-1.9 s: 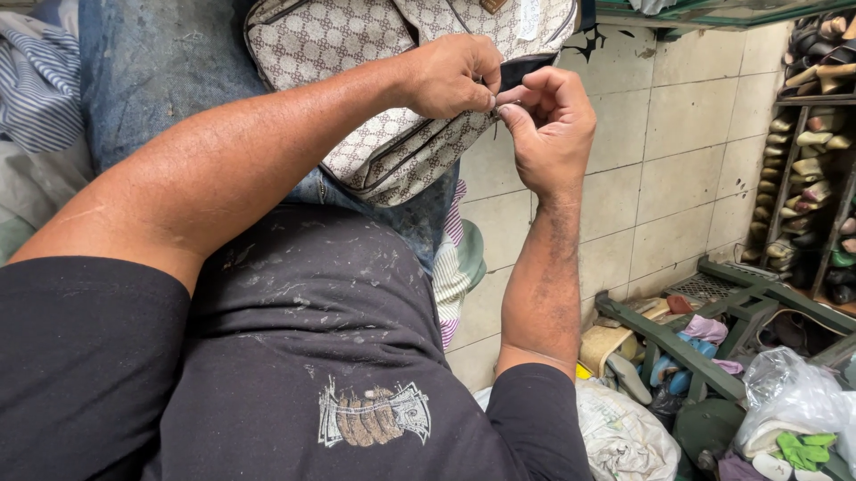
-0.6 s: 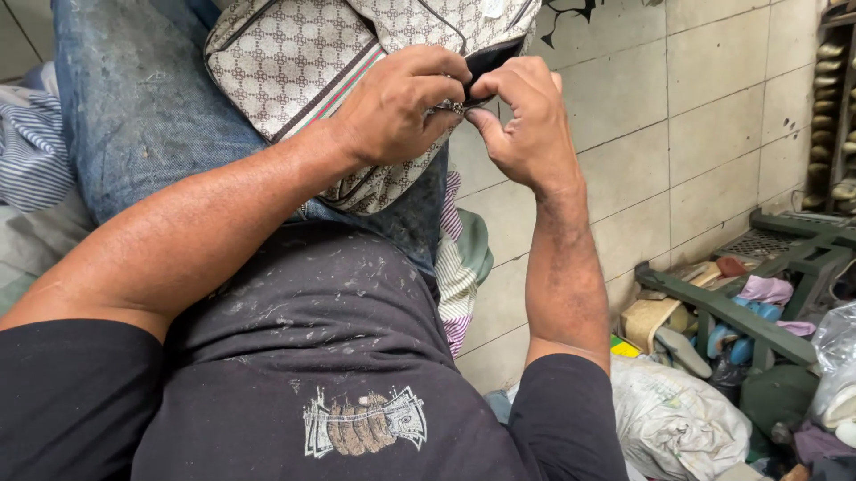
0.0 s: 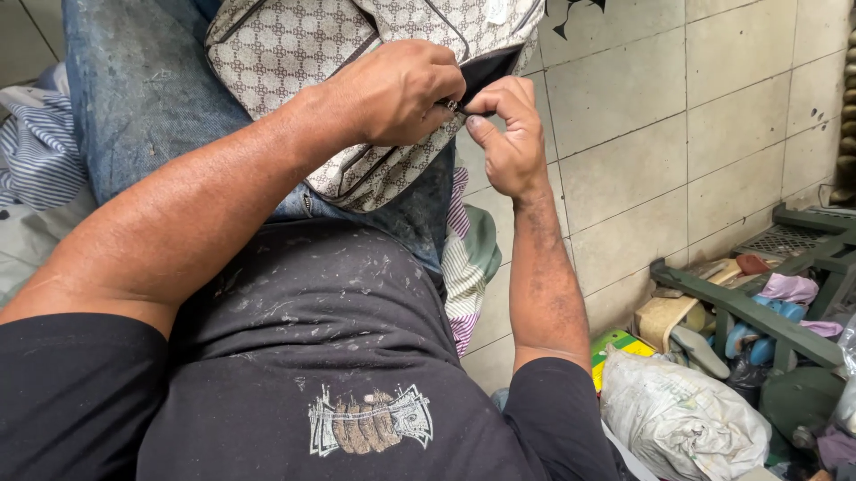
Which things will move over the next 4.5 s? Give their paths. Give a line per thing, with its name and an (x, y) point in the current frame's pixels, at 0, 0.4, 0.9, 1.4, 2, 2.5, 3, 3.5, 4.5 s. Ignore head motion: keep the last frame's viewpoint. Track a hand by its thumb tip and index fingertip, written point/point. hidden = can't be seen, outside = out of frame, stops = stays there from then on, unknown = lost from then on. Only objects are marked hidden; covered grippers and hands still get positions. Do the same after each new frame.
metal zipper slider: (451, 104) (447, 105) (438, 110) (432, 113) hidden hidden hidden hidden (447, 128)
left hand: (445, 108)/(438, 103) (437, 107)/(446, 100) (431, 114)/(440, 111) (423, 118)/(442, 122) (432, 119)/(451, 129) (437, 118)/(453, 138) (433, 114)/(445, 123) (431, 116)/(445, 130) (436, 119)/(455, 115)
right hand: (471, 118)/(468, 113) (461, 122)/(461, 119) (455, 122)/(450, 125) (452, 125)/(450, 133) (457, 131)/(463, 143) (449, 128)/(461, 143) (457, 129)/(467, 123) (459, 128)/(482, 127) (450, 127)/(478, 126)

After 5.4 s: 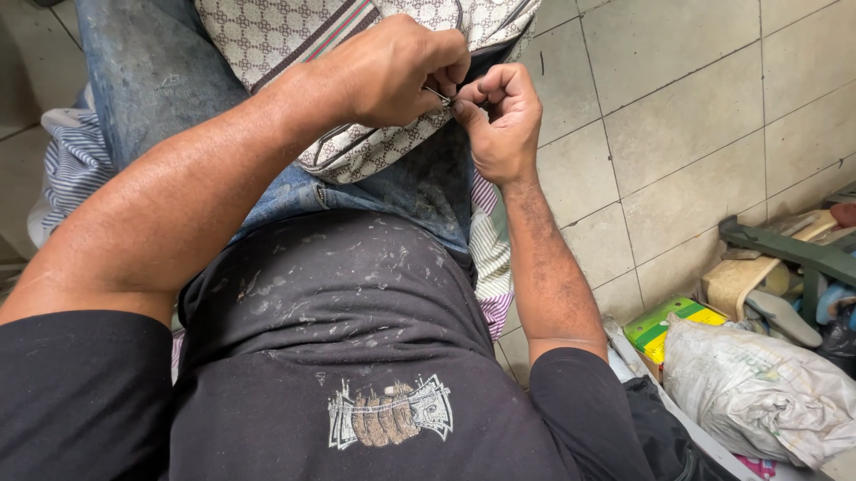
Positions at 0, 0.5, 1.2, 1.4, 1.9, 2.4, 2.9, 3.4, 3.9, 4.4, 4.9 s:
metal zipper slider: (445, 100) (447, 103) (444, 101) (441, 106) (433, 102) (434, 108) (420, 105) (420, 106) (419, 106) (418, 104) (416, 96)
left hand: (430, 93)/(451, 78) (423, 91)/(449, 74) (429, 97)/(443, 83) (428, 96)/(436, 77) (423, 99)/(440, 55) (410, 102)/(442, 49) (403, 103)/(420, 34) (410, 99)/(427, 46) (399, 105)/(412, 39) (406, 114)/(400, 47) (412, 79)/(423, 91)
right hand: (456, 98)/(484, 95) (457, 102)/(484, 100) (452, 101)/(471, 105) (452, 106)/(469, 92) (448, 105)/(454, 83) (450, 102)/(465, 105) (431, 117)/(425, 90) (407, 100)/(429, 97) (432, 98)/(441, 102) (431, 100)/(450, 85) (425, 101)/(429, 110)

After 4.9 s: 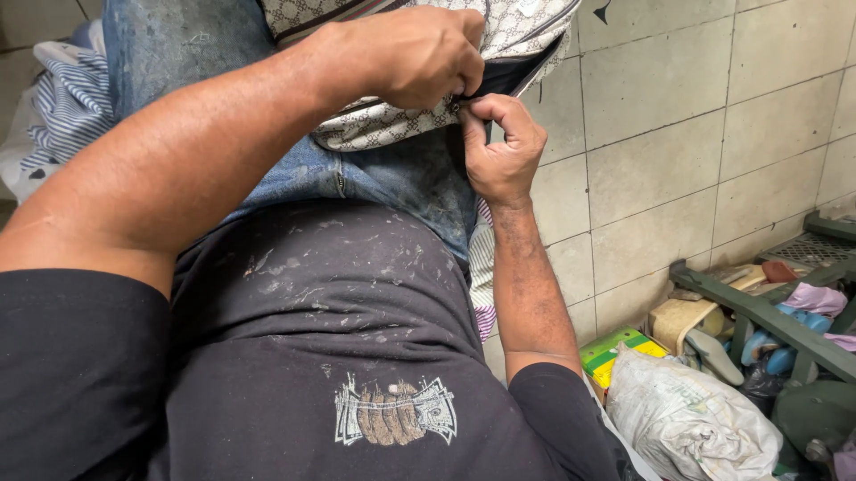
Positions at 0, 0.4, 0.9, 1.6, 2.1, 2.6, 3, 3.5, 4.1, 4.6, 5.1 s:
beige patterned backpack: (415, 33) (416, 37) (416, 39) (414, 39) (420, 46) (426, 54) (425, 47) (417, 36) stops
metal zipper slider: (455, 100) (455, 107) (457, 108) (468, 106) (459, 112) (456, 119) (461, 114) stops
left hand: (455, 83)/(462, 96) (450, 87)/(465, 97) (445, 89)/(440, 93) (456, 107)/(459, 102) (442, 108)/(453, 106) (441, 107)/(451, 108) (445, 111)/(454, 110) (450, 121)/(439, 108) (445, 112)/(437, 116) (450, 113)/(436, 114) (440, 113)/(432, 118)
right hand: (468, 106)/(472, 115) (471, 107)/(466, 121) (479, 115)/(465, 124) (474, 107)/(479, 104) (469, 114)/(477, 116) (468, 112)/(480, 133) (460, 124)/(467, 122) (474, 110)/(486, 114) (467, 112)/(481, 117) (469, 111)/(482, 117) (466, 111)/(472, 122)

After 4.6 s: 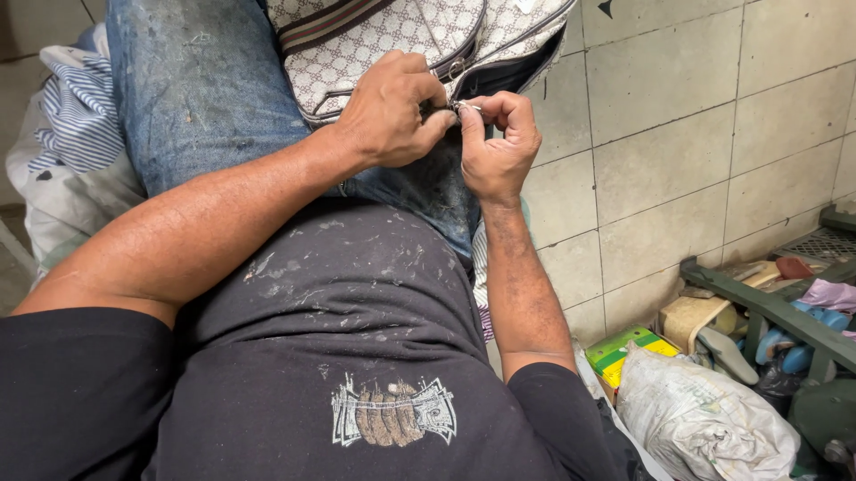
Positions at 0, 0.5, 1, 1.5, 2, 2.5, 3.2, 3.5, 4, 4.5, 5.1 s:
left hand: (448, 109)/(435, 110) (439, 108)/(430, 114) (442, 94)/(444, 85) (448, 79)/(451, 98) (438, 85)/(457, 92) (463, 114)/(428, 112) (438, 109)/(419, 109) (449, 107)/(450, 94) (438, 100)/(450, 95) (442, 101)/(450, 103) (446, 118)/(430, 102)
right hand: (466, 105)/(480, 111) (464, 106)/(470, 116) (466, 105)/(471, 109) (462, 106)/(456, 128) (475, 116)/(463, 124) (467, 107)/(476, 120) (467, 99)/(478, 114) (471, 95)/(479, 104) (463, 112)/(481, 109) (463, 102)/(479, 95) (472, 107)/(488, 106)

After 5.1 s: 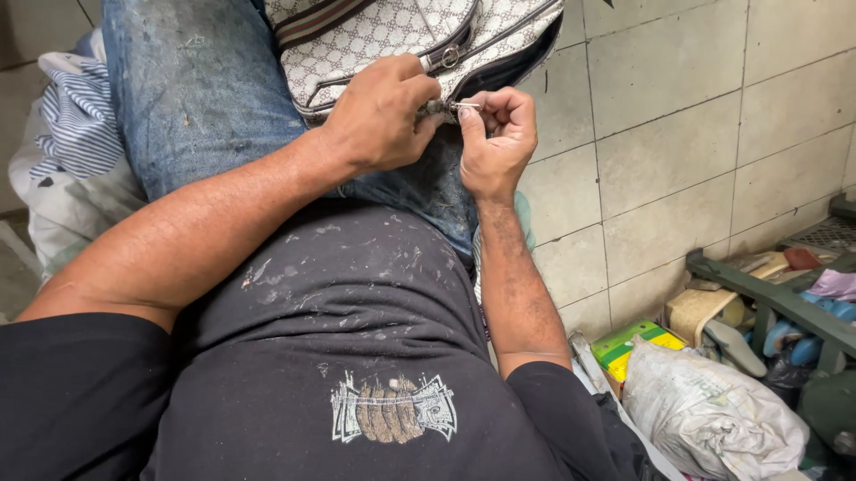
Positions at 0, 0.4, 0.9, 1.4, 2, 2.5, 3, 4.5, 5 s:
beige patterned backpack: (411, 32) (408, 29) (407, 15) (410, 22) (406, 14) (406, 16) (404, 15) outside outside
metal zipper slider: (461, 106) (457, 107) (458, 93) (456, 101) (457, 83) (448, 90) (438, 91) (442, 64) (542, 24)
left hand: (442, 118)/(425, 102) (439, 100)/(426, 113) (441, 101)/(422, 103) (440, 106)/(423, 109) (437, 94)/(418, 100) (432, 93)/(419, 96) (424, 96)/(409, 101) (422, 66)/(409, 74) (419, 92)/(387, 69)
right hand: (467, 106)/(484, 105) (463, 108)/(482, 118) (469, 92)/(488, 100) (467, 99)/(486, 106) (469, 85)/(490, 72) (450, 97)/(473, 84) (445, 92)/(452, 82) (458, 57)/(476, 75) (558, 26)/(578, 42)

